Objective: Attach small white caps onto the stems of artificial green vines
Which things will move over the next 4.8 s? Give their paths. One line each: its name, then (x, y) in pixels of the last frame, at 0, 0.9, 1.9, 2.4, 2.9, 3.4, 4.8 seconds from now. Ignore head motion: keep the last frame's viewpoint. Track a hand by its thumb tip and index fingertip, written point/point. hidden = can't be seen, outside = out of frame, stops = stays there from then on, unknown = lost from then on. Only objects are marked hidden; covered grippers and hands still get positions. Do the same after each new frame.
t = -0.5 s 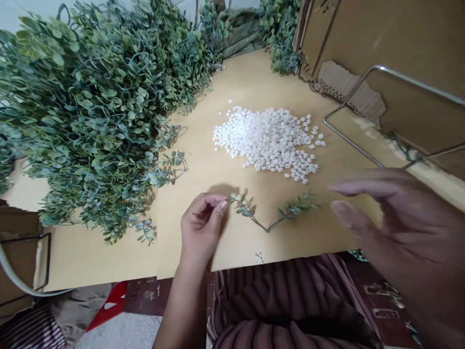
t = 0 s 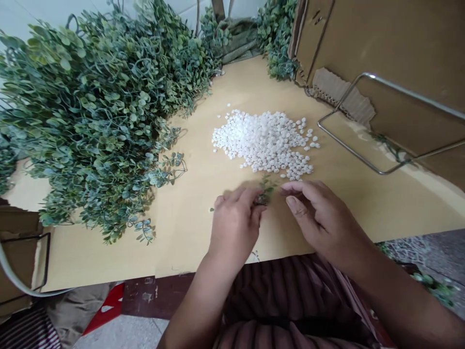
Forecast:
forked green vine sprig: (262, 194) (259, 195) (267, 234) (269, 230) (264, 236) (260, 238) (263, 242)
small white cap: hidden hidden (239, 268) (246, 264) (243, 268) (244, 264) (247, 273)
small white cap: hidden hidden (230, 171) (239, 169) (247, 194) (249, 200) (256, 197)
left hand: (261, 206)/(267, 195) (265, 221)/(261, 210) (231, 176)/(235, 172) (243, 166)/(240, 168) (253, 196)/(252, 186) (253, 199)/(247, 196) (257, 201)/(253, 194)
right hand: (288, 198)/(280, 193) (256, 210)/(262, 201) (268, 185)/(263, 199) (266, 187)/(262, 204) (258, 200)/(262, 217) (254, 205)/(271, 222) (257, 201)/(266, 220)

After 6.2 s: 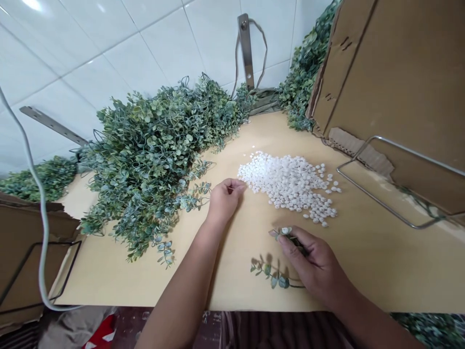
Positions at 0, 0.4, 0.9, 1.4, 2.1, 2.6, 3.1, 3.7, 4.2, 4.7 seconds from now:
forked green vine sprig: (282, 267) (286, 278) (286, 286) (286, 286) (287, 288) (286, 289) (285, 288) (288, 293) hidden hidden
small white cap: hidden (252, 291) (256, 301) (256, 301) (256, 299) (257, 299) (257, 298) (258, 302) hidden hidden
small white cap: (286, 231) (288, 235) (285, 236) (285, 240) (288, 238) (288, 239) (289, 238) (287, 241) hidden hidden
small white cap: hidden (258, 223) (270, 234) (269, 235) (274, 240) (275, 238) (275, 238) hidden hidden hidden
left hand: (243, 189)/(244, 191) (264, 228)/(263, 219) (277, 240)/(271, 231) (278, 240)/(270, 233) (275, 240)/(282, 236) (281, 240)/(276, 236) (280, 241)/(275, 236) (286, 242)/(280, 242) (256, 229)/(263, 229) (262, 235)/(271, 232)
right hand: (279, 238)/(276, 252) (282, 240)/(294, 262) (279, 241)/(277, 249) (280, 241)/(275, 248) (281, 243)/(281, 253) stops

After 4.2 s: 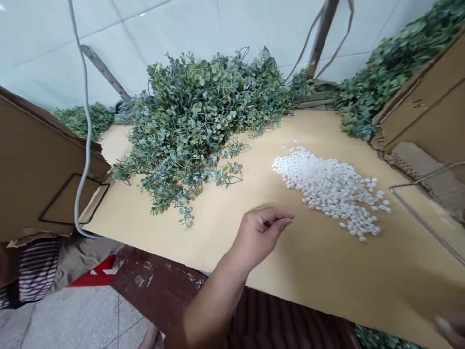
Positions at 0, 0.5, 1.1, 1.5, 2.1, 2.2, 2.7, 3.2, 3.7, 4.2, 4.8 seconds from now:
forked green vine sprig: (227, 174) (227, 174) (243, 154) (283, 199) (305, 246) (303, 251) (334, 243) (332, 251) (331, 258) (341, 269) (326, 269)
left hand: (291, 219)/(296, 221) (294, 227)/(301, 228) (298, 240)/(305, 232) (282, 225)/(276, 205) (298, 243)/(293, 237) (300, 244)/(293, 237) (299, 224)/(294, 221) (291, 222)/(293, 220) (320, 242)/(312, 233) (300, 198)/(305, 196) (316, 228)/(308, 228)

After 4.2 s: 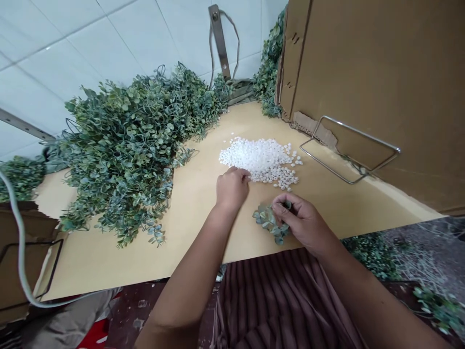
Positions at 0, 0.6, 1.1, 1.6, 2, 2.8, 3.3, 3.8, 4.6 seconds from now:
forked green vine sprig: (272, 219) (265, 224) (257, 225) (255, 224) (250, 226) (247, 227) (249, 225) (253, 224) (256, 226)
small white cap: hidden (240, 200) (245, 207) hidden hidden (242, 208) (246, 208) (250, 209) hidden
left hand: (245, 179)/(249, 176) (245, 197)/(245, 200) (247, 207)/(250, 204) (254, 211)/(253, 211) (248, 208)/(246, 209) (246, 210)/(242, 207) (250, 209)/(246, 207) (255, 211)/(250, 209) (254, 211)/(252, 210)
right hand: (271, 204)/(274, 211) (264, 208)/(263, 208) (259, 213)/(241, 207) (261, 219)/(245, 194) (252, 216)/(251, 216) (254, 218)/(258, 227) (256, 215)/(259, 225) (258, 216)/(258, 222) (256, 216)/(254, 221)

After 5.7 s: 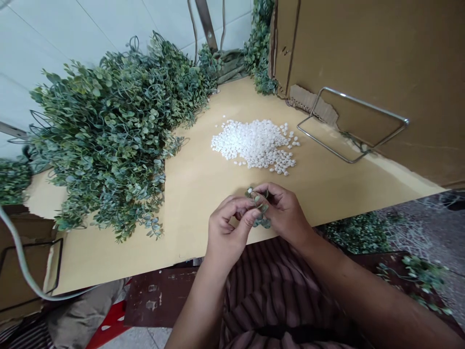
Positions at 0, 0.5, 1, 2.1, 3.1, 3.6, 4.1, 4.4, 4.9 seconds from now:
forked green vine sprig: (260, 207) (262, 209) (267, 205) (264, 208) (263, 217) stops
small white cap: (250, 191) (260, 192) (273, 193) hidden hidden hidden hidden hidden hidden
small white cap: hidden hidden (241, 164) (261, 190) (260, 198) (260, 204) stops
left hand: (259, 209)/(255, 208) (259, 208)/(257, 207) (238, 166)/(243, 160) (268, 191)/(260, 185) (268, 201)/(263, 195) (264, 203)/(259, 200) stops
right hand: (250, 195)/(252, 199) (256, 213)/(248, 205) (275, 201)/(271, 206) (266, 198)/(266, 209) (268, 204)/(277, 218) (265, 208)/(276, 222) (266, 210)/(275, 224) (266, 210)/(277, 224) (267, 210)/(279, 223)

